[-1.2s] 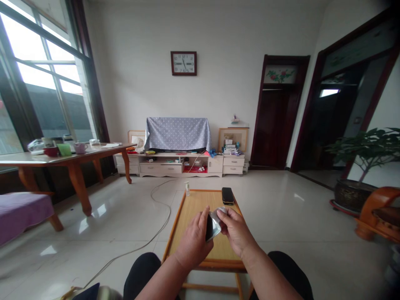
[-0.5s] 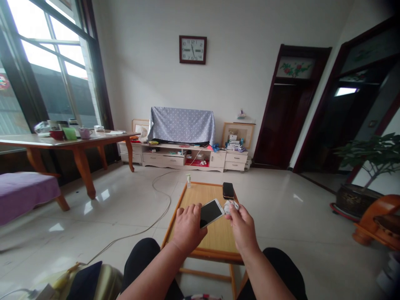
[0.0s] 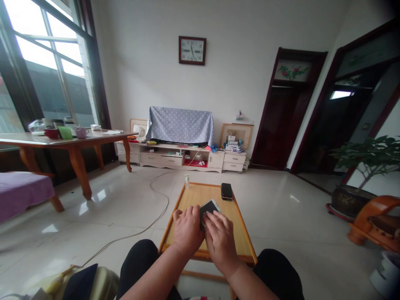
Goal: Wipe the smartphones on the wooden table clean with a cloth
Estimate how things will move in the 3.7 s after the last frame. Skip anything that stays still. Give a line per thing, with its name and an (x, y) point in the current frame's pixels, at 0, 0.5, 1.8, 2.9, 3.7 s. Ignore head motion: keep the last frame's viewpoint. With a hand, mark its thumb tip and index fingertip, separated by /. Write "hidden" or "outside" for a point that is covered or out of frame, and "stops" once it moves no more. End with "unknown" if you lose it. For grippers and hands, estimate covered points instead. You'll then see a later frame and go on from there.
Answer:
white smartphone: (208, 212) (203, 217) (199, 215) (209, 215) (197, 203)
small white cloth: (217, 211) (206, 214) (204, 205) (216, 203) (187, 223)
right hand: (210, 226)/(205, 216) (208, 221)/(207, 207) (204, 216)/(202, 202) (218, 202)/(216, 201) (196, 224)/(192, 206)

